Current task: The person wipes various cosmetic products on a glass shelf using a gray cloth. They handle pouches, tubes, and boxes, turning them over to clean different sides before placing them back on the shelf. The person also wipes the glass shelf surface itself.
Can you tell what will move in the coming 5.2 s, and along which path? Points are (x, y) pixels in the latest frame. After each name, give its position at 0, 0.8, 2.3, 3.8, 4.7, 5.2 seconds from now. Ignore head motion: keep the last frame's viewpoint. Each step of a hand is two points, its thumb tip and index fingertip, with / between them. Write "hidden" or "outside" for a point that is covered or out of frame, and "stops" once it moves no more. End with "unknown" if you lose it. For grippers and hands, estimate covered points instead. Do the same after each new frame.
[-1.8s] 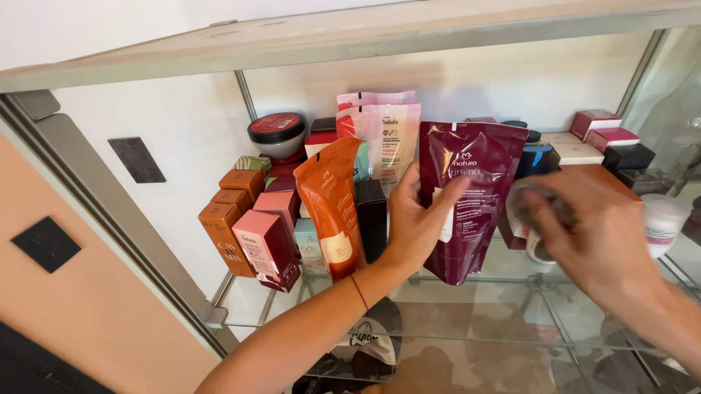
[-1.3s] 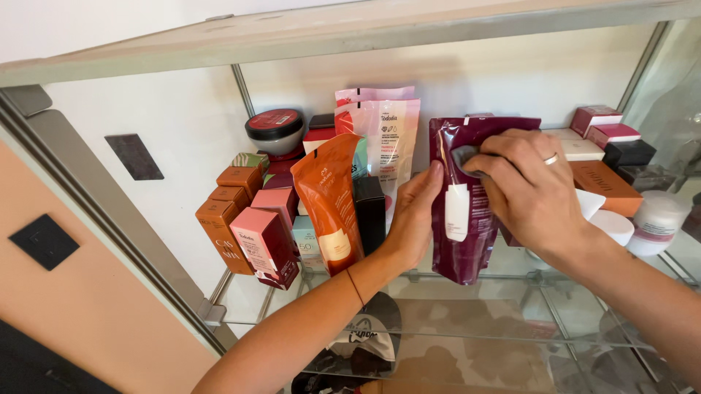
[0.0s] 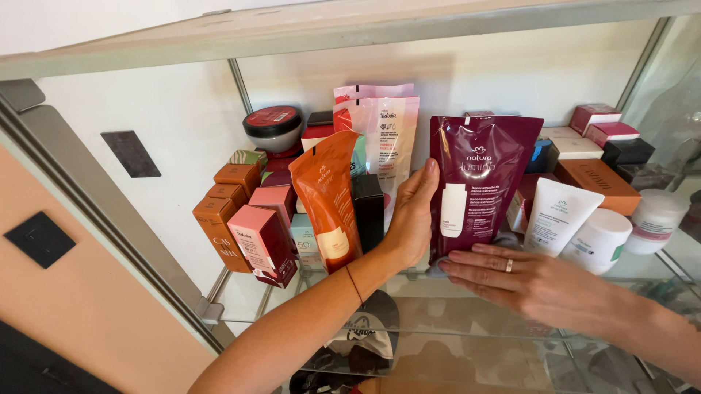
burgundy refill pouch: (478, 192) (456, 165) (450, 133) (457, 120) stops
gray cloth: (444, 268) hidden hidden (513, 132) (569, 116) (580, 118)
left hand: (434, 163)/(462, 163) (441, 164)/(400, 129) (465, 181)/(428, 172) (473, 203)/(454, 180) (474, 201)/(475, 178) (476, 207)/(463, 148)
right hand: (496, 288)/(452, 276) (443, 250)/(465, 250) (444, 210)/(452, 206) (502, 125)/(490, 117) (545, 113)/(539, 112) (560, 95)/(560, 89)

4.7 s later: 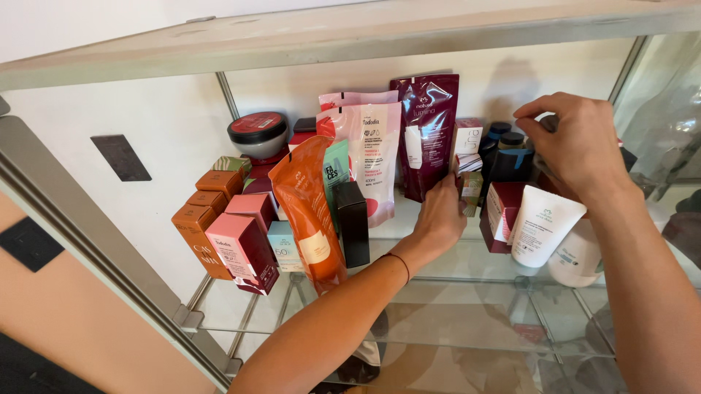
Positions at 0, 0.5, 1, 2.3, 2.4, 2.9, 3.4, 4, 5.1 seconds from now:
orange refill pouch: (308, 212) (308, 212) (301, 204) (472, 200) (471, 200) (468, 202) (470, 198) (441, 196) (451, 211)
gray cloth: (547, 125) (557, 126) (566, 122) (554, 106) (555, 100) (478, 195) (453, 227) (425, 213) (415, 190)
left hand: (457, 208)/(458, 184) (456, 214)/(443, 155) (351, 227)/(269, 199) (475, 179)/(461, 198) (473, 191)/(470, 198) (435, 181)/(440, 217) (421, 175)/(458, 203) (383, 154)/(426, 155) (386, 165)/(439, 137)
right hand: (523, 121)/(517, 120) (537, 103)/(537, 98) (551, 92)/(548, 91) (575, 126)/(542, 75) (572, 125)/(554, 78) (499, 238)/(482, 220) (483, 266)/(447, 245) (417, 222)/(400, 186) (419, 202)/(406, 171)

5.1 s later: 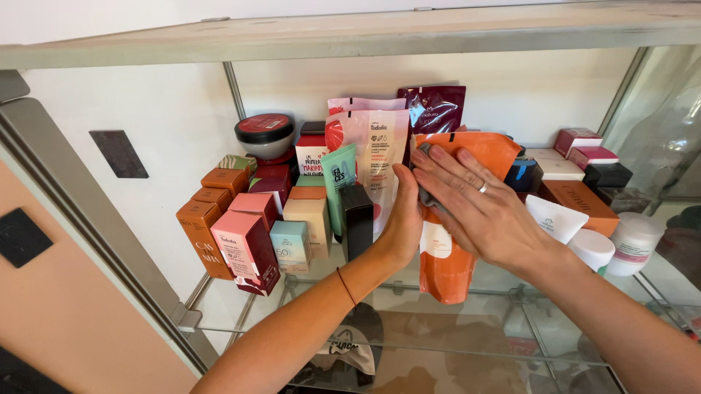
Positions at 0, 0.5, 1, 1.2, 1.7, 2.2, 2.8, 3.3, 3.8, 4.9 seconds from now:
orange refill pouch: (453, 217) (448, 210) (446, 208) (446, 207) (436, 196) (438, 199) (437, 197) (461, 192) stops
gray cloth: (426, 190) (470, 153) (456, 164) (453, 166) (416, 209) (427, 194) (418, 230) (432, 227) (418, 261) (454, 228)
left hand: (400, 164)/(449, 141) (425, 161)/(453, 161) (418, 156)/(448, 147) (418, 156)/(451, 148) (395, 145)/(422, 140) (405, 142)/(431, 134) (399, 143)/(427, 142) (455, 173)/(467, 187) (458, 171)/(461, 201) (448, 168)/(472, 181)
right hand: (428, 203)/(419, 171) (472, 175)/(477, 128) (461, 186)/(463, 141) (457, 197)/(455, 150) (443, 247)/(416, 227) (448, 230)/(424, 208) (447, 261)/(418, 253) (453, 258)/(437, 238) (428, 279)/(424, 271) (491, 243)/(457, 233)

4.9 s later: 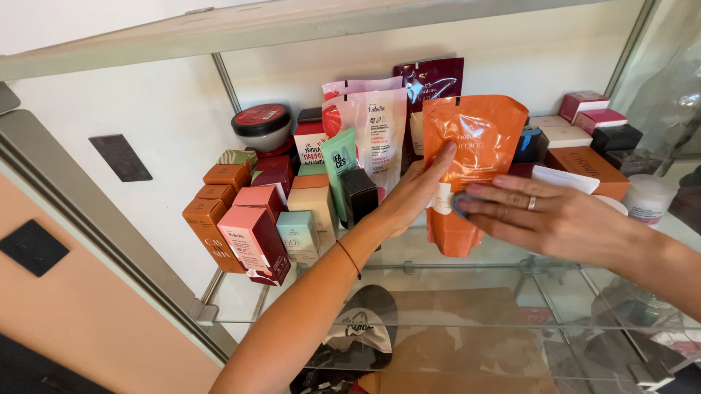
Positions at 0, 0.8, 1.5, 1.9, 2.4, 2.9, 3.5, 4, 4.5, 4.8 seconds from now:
gray cloth: (461, 205) (464, 247) (487, 220) (483, 239) (505, 172) (482, 161) (497, 122) (489, 151) (466, 131) (475, 190)
left hand: (451, 144)/(477, 155) (454, 144)/(480, 147) (453, 143)/(478, 149) (454, 144)/(480, 150) (454, 143)/(475, 141) (456, 162)/(471, 162) (447, 145)/(473, 145) (435, 138)/(474, 141) (412, 133)/(471, 129) (444, 138)/(466, 182)
right hand: (500, 217)/(464, 209) (497, 260)/(472, 253) (513, 243)/(489, 231) (513, 257)/(498, 253) (542, 190)/(506, 184) (496, 166)/(482, 171) (527, 174)/(493, 144) (513, 199)/(484, 170) (470, 174)/(439, 154) (483, 234)/(452, 217)

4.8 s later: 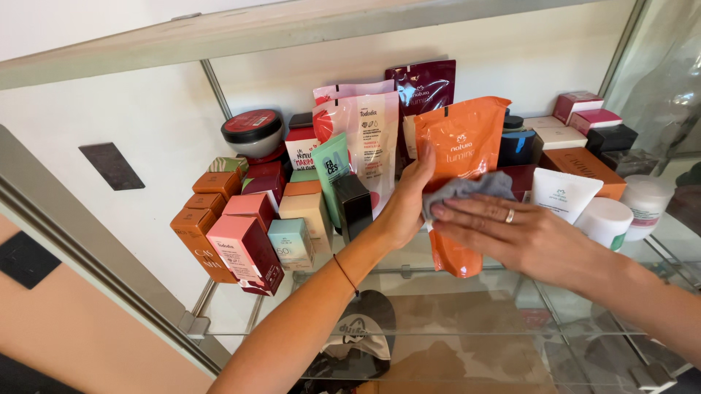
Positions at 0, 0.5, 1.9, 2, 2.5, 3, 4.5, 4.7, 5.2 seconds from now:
orange refill pouch: (458, 181) (449, 179) (439, 171) (441, 174) (443, 181) (440, 179) (434, 179) (439, 180) (440, 186)
gray cloth: (466, 195) (452, 245) (484, 217) (488, 214) (441, 132) (447, 149) (444, 176) (447, 218) (439, 156)
left hand: (432, 142)/(457, 187) (424, 148)/(424, 139) (454, 153)/(398, 128) (458, 161)/(423, 144) (439, 157)/(439, 126) (415, 140)/(438, 112) (404, 143)/(399, 134) (402, 133)/(436, 106) (379, 138)/(437, 122)
right hand: (475, 239)/(443, 223) (483, 273)/(440, 264) (458, 207)/(462, 175) (466, 203)/(481, 172) (456, 161)/(436, 153) (472, 180)/(453, 144) (464, 216)/(446, 176) (478, 256)/(443, 225) (486, 186)/(431, 164)

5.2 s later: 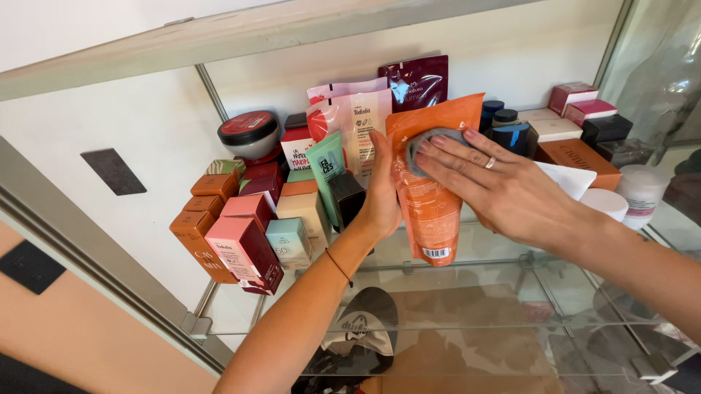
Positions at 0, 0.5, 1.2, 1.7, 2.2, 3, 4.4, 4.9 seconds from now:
orange refill pouch: (434, 181) (436, 178) (445, 178) (451, 176) (451, 180) (449, 181) (458, 190) (423, 173)
gray cloth: (432, 151) (438, 205) (442, 209) (446, 236) (457, 248) (481, 239) (496, 145) (501, 214)
left hand: (372, 135)/(429, 117) (399, 137)/(406, 128) (419, 135)/(437, 127) (416, 136)/(429, 130) (409, 140)/(423, 132) (409, 136)/(442, 128) (418, 137)/(470, 142) (389, 144)/(395, 124)
right hand: (480, 179)/(424, 159) (463, 239)/(426, 222) (443, 244)/(423, 234) (436, 271)/(425, 265) (486, 269)/(451, 266) (500, 273)/(463, 264) (531, 145)/(485, 146) (506, 197)/(465, 182)

